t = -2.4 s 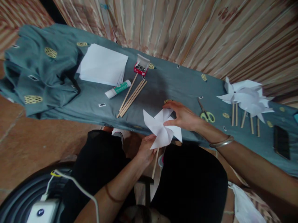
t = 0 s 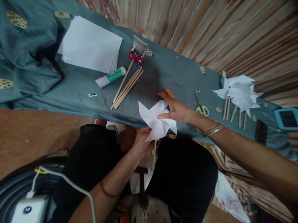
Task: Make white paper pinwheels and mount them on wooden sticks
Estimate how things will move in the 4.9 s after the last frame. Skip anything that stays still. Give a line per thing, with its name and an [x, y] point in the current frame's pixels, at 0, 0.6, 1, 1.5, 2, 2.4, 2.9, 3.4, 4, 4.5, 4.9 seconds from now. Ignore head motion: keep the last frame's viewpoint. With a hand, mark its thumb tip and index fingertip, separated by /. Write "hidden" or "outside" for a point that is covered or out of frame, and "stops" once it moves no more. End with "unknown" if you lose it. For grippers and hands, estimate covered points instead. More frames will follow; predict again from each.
white paper pinwheel on a wooden stick: [157, 120] [156, 120] [157, 120] [157, 119] [157, 120] [157, 120] [156, 119] [156, 118] [162, 117] [170, 99] [185, 78]
left hand: [162, 129]/[160, 131] [160, 128]/[159, 131] [159, 130]/[159, 131] [159, 129]/[158, 132] [160, 128]/[160, 130] [161, 127]/[158, 130] [161, 127]/[159, 129] [161, 128]/[160, 129] [163, 129]/[160, 128] [178, 117]/[171, 115] [188, 89]/[178, 83]

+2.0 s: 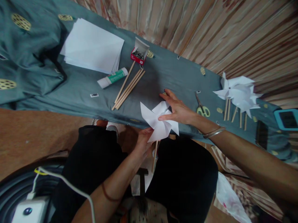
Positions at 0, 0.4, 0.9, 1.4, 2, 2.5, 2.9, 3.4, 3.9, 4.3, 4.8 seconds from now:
white paper pinwheel on a wooden stick: [158, 121] [158, 120] [158, 120] [157, 119] [163, 118] [172, 99] [187, 79] [178, 73] [183, 66] [193, 76] [189, 68]
left hand: [161, 129]/[161, 130] [162, 127]/[160, 130] [163, 128]/[161, 130] [163, 128]/[161, 130] [165, 130]/[162, 129] [180, 118]/[173, 115] [190, 90]/[180, 83] [182, 88]/[174, 82] [180, 97]/[174, 94] [186, 102]/[182, 99] [182, 96]/[178, 92]
right hand: [158, 121]/[159, 95] [158, 120]/[158, 95] [157, 120]/[158, 95] [157, 119]/[158, 95] [161, 112]/[164, 90] [200, 105]/[193, 102] [189, 108]/[182, 108] [166, 116]/[163, 118] [178, 108]/[172, 110] [214, 80]/[208, 75] [202, 86]/[192, 94]

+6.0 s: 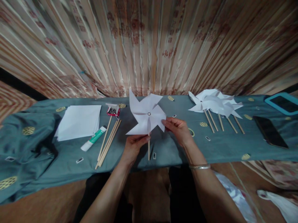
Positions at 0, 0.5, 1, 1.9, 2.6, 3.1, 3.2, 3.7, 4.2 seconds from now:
white paper pinwheel on a wooden stick: [149, 115] [143, 114] [146, 108] [158, 115] [150, 112] [160, 116] [159, 116] [152, 112] [152, 112]
left hand: [151, 137]/[149, 133] [149, 138]/[147, 132] [151, 142]/[150, 136] [157, 148]/[154, 142] [153, 143]/[150, 139] [157, 149]/[155, 143] [157, 149]/[155, 143] [154, 144]/[151, 139] [154, 145]/[151, 139]
right hand: [162, 121]/[162, 125] [152, 149]/[154, 151] [145, 153]/[150, 156] [175, 117]/[174, 117] [162, 138]/[159, 142] [180, 114]/[178, 110] [177, 116]/[176, 114] [163, 128]/[163, 132] [180, 127]/[176, 130]

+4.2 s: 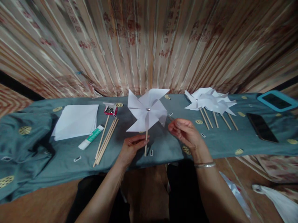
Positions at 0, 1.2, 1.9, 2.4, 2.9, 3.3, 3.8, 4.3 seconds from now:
white paper pinwheel on a wooden stick: [149, 110] [152, 114] [151, 127] [150, 138] [147, 139] [148, 138] [148, 139] [148, 142]
left hand: [150, 142]/[148, 136] [152, 141]/[152, 135] [154, 152]/[152, 143] [154, 167]/[152, 152] [151, 161]/[152, 153] [150, 159]/[151, 152] [149, 159]/[148, 153] [149, 158]/[148, 157]
right hand: [174, 123]/[171, 127] [152, 132]/[151, 134] [159, 139]/[161, 145] [165, 137]/[164, 138] [154, 140]/[150, 134] [149, 134]/[150, 123] [151, 135]/[152, 131] [151, 144]/[153, 138]

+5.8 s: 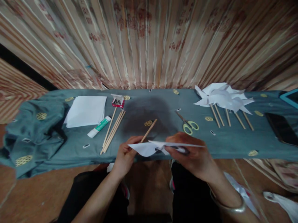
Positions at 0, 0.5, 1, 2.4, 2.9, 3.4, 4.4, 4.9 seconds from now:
white paper pinwheel on a wooden stick: [156, 149] [160, 148] [159, 149] [163, 150] [163, 150] [165, 146] [152, 147] [148, 144]
left hand: [145, 143]/[147, 139] [150, 148]/[143, 161] [151, 152]/[147, 161] unknown
right hand: [167, 147]/[165, 149] [174, 148]/[172, 146] [174, 147]/[172, 145] [174, 148]/[175, 145] [176, 148]/[175, 145] [175, 144]/[173, 142] [153, 147]/[155, 144] [149, 144]/[154, 138]

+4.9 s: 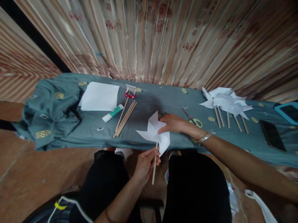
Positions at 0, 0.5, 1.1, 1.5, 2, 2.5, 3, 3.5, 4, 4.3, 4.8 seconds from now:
white paper pinwheel on a wooden stick: [157, 133] [157, 132] [156, 131] [156, 131] [156, 132] [157, 132] [157, 132] [156, 132] [156, 133] [157, 131] [159, 127]
left hand: [161, 150]/[160, 149] [160, 149]/[162, 149] [160, 145]/[162, 151] [159, 146]/[162, 152] [158, 147]/[164, 153] [159, 147]/[162, 154] [158, 145]/[163, 154] [157, 143]/[162, 154] [158, 144]/[163, 154] stops
right hand: [158, 133]/[162, 130] [158, 133]/[162, 129] [158, 132]/[162, 129] [158, 132]/[162, 129] [158, 132]/[162, 129] [158, 131]/[163, 129] [157, 132]/[161, 129] [157, 132]/[161, 130] [157, 132]/[161, 130] [157, 131]/[161, 129] [159, 124]/[160, 124]

